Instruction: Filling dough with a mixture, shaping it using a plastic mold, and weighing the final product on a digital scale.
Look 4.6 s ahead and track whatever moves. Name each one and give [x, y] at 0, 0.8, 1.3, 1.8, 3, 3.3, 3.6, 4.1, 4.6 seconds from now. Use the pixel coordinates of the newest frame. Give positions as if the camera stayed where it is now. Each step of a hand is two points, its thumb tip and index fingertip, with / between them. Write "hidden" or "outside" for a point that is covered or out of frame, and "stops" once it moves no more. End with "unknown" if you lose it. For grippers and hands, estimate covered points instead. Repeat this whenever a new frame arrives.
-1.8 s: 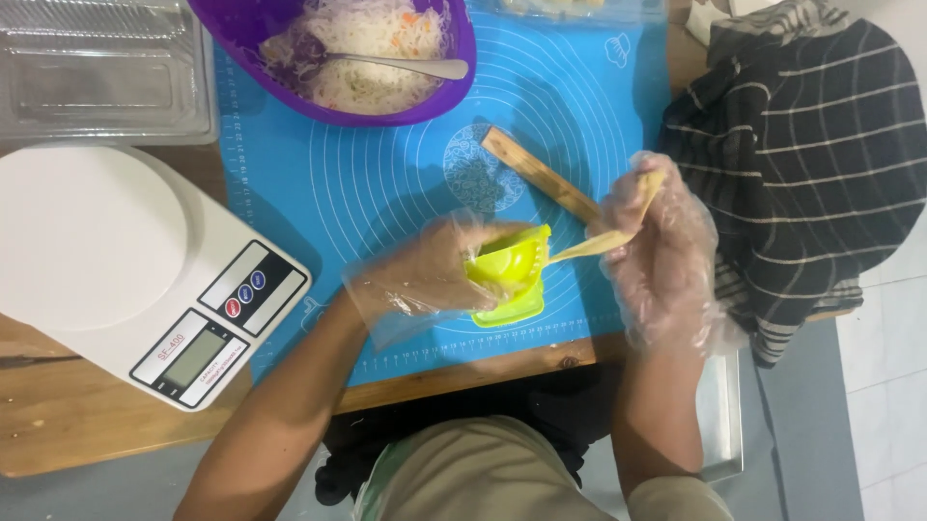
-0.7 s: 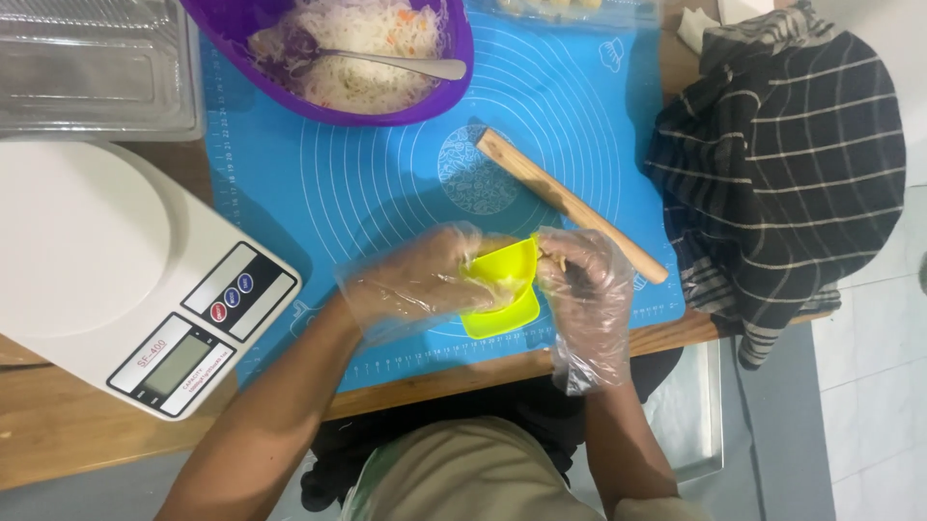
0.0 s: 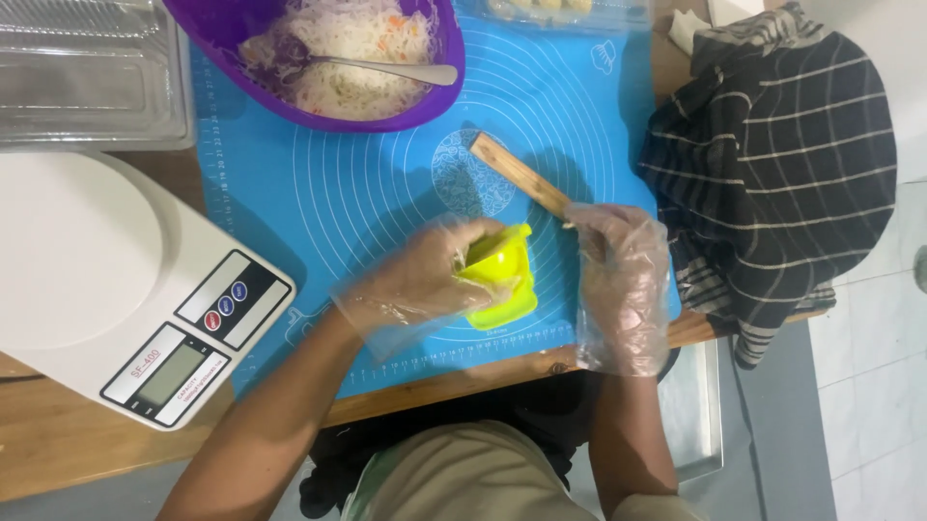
lime green plastic dumpling mold: [500, 274] [525, 275] [529, 271] [504, 235] [498, 229] [491, 217] [487, 201] [482, 192] [473, 203]
scrap of excess dough: [567, 239] [588, 199] stops
half-moon filled dumpling: hidden [518, 278] [522, 272] hidden [484, 231] [483, 223] [486, 226] [492, 228] [523, 257]
left hand: [497, 295]/[522, 250] [532, 300]/[525, 262] [539, 288]/[532, 250] [494, 220]/[489, 188] [477, 186]/[492, 182] [462, 194]/[472, 194] [461, 213]/[462, 217] [469, 204]/[463, 204] [429, 178]/[443, 159]
right hand: [584, 221]/[571, 217] [560, 227]/[525, 221] [587, 215]/[531, 241] [510, 258]/[530, 220] [551, 230]/[566, 197] [531, 236]/[537, 209] [493, 227]/[482, 195] [481, 232]/[487, 198] [539, 252]/[526, 213]

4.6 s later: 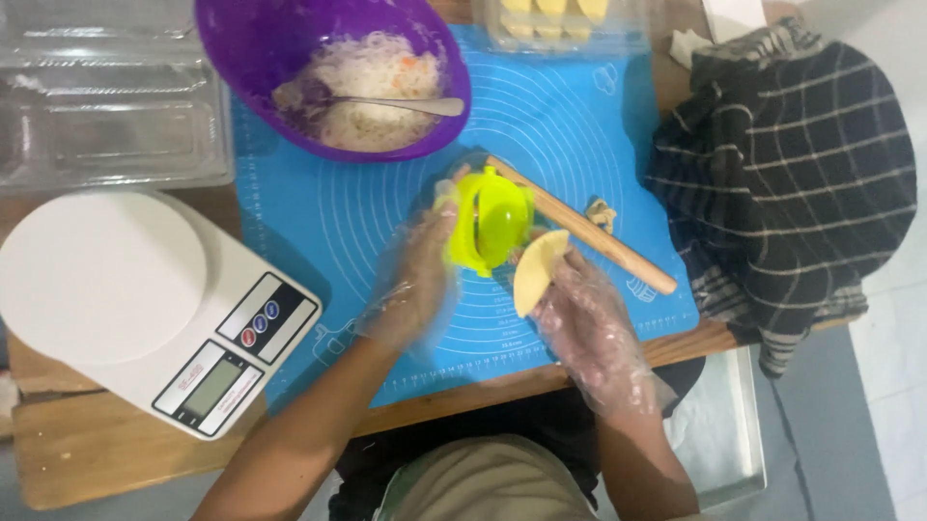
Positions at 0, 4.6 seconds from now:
half-moon filled dumpling: [537, 269] [674, 357]
right hand: [552, 264]/[539, 228] [668, 369]/[671, 375]

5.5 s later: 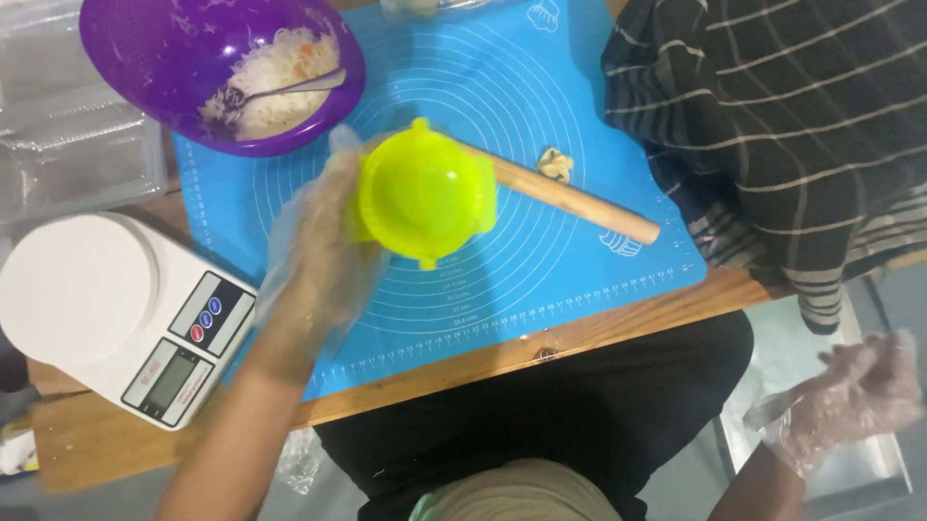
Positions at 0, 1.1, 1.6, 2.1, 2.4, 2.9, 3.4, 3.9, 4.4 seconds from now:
lime green plastic dumpling mold: [424, 194] [550, 69] [551, 49] [579, 41] stops
scrap of excess dough: [555, 165] hidden hidden [550, 170] [558, 169] [663, 296] hidden hidden hidden
black checkered cloth: [782, 123] [782, 123] [782, 123] [782, 123] [782, 123] [782, 123] [782, 123] [843, 35] outside
left hand: [340, 144]/[413, 140] [482, 65]/[490, 34] [501, 57]/[483, 37] [543, 86]/[510, 34] [559, 92]/[562, 66] [636, 195]/[644, 200] [621, 283]/[679, 220] [925, 116]/[889, 169] outside
right hand: [827, 367]/[880, 328] [534, 170]/[527, 154] [543, 176]/[528, 169] [551, 173]/[533, 155] [545, 170]/[543, 163] [631, 293]/[638, 279] [699, 347]/[696, 337] [671, 262]/[694, 220] [858, 164]/[871, 190]

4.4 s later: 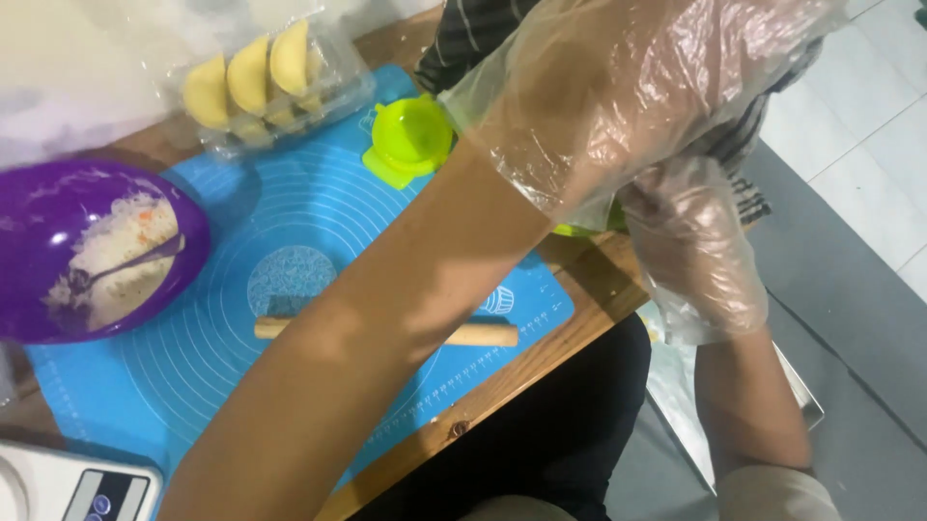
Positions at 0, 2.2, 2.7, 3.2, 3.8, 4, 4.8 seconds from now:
wooden rolling pin: [387, 331] [387, 331] [375, 332] [373, 335] [332, 351] [331, 361] [338, 377]
black checkered cloth: [695, 137] [236, 359] [236, 359] [236, 359] [236, 359] [236, 359] [429, 168]
left hand: [647, 121]/[683, 72] [524, 403]/[513, 375] [354, 351]/[354, 366] [309, 355]/[325, 346] [301, 359]/[309, 330] [291, 364]/[294, 330] [298, 406]/[318, 395]

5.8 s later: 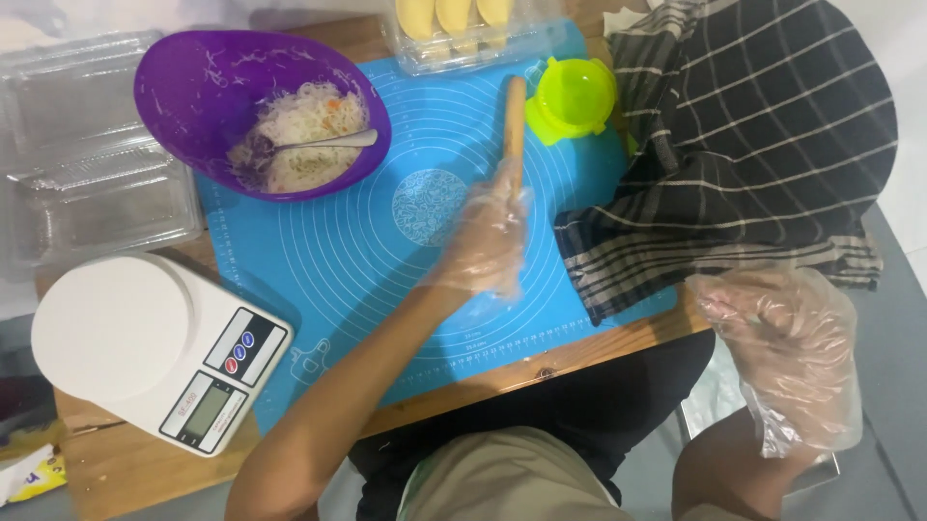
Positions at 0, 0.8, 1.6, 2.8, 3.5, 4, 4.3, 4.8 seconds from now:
wooden rolling pin: [511, 181] [540, 177] [532, 169] stops
black checkered cloth: [746, 152] [746, 152] [746, 152] [771, 166] [826, 187] [826, 187] [826, 187] [774, 169]
left hand: [523, 197]/[523, 157] [576, 192]/[551, 146] [564, 179]/[576, 166] [639, 306]/[652, 290] [587, 292]/[609, 280] [590, 286]/[606, 287] [570, 285]/[588, 285] [557, 288]/[587, 284]
right hand: [699, 311]/[708, 296] [697, 327]/[702, 316] [828, 308]/[838, 298] [686, 339]/[684, 316] [877, 340]/[877, 349] [770, 315]/[776, 320] [624, 311]/[613, 309] [608, 338]/[598, 304]

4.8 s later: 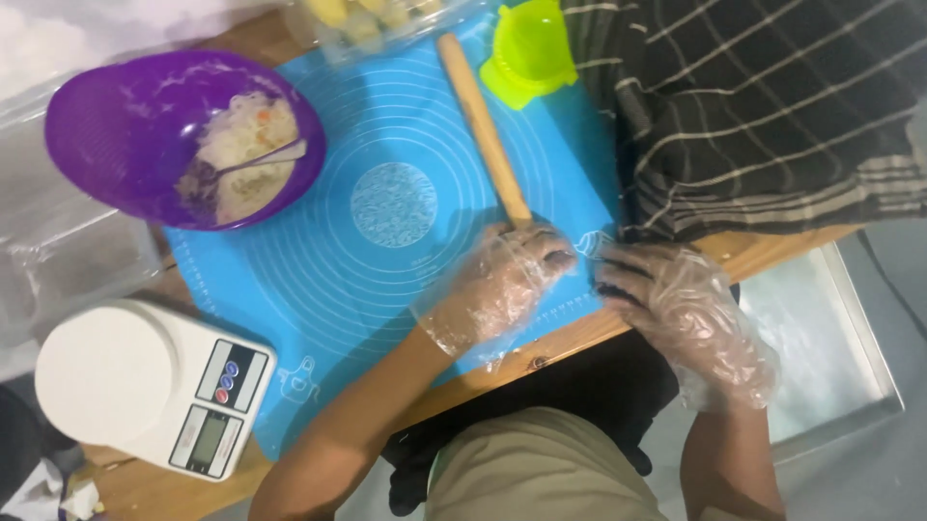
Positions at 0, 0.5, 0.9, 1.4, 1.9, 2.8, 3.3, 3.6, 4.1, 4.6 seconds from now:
wooden rolling pin: [488, 145] [488, 145] [488, 145] [541, 205] [581, 205] [501, 366] stops
black checkered cloth: [760, 109] [744, 111] [738, 108] [610, 128] [610, 128] hidden hidden hidden hidden hidden
left hand: [539, 271]/[569, 263] [530, 273]/[564, 262] [527, 267]/[557, 259] [584, 331]/[572, 342] [534, 361]/[557, 352] [265, 421]/[271, 396] outside outside/[1, 403] outside/[31, 415] outside/[43, 447]
right hand: [604, 315]/[591, 279] [674, 271]/[660, 266] [663, 284]/[675, 255] [536, 301]/[552, 230] [590, 256]/[596, 195] [390, 419]/[376, 359] [284, 410]/[251, 383] [275, 413]/[246, 376] [271, 426]/[218, 392] [269, 426]/[217, 396]

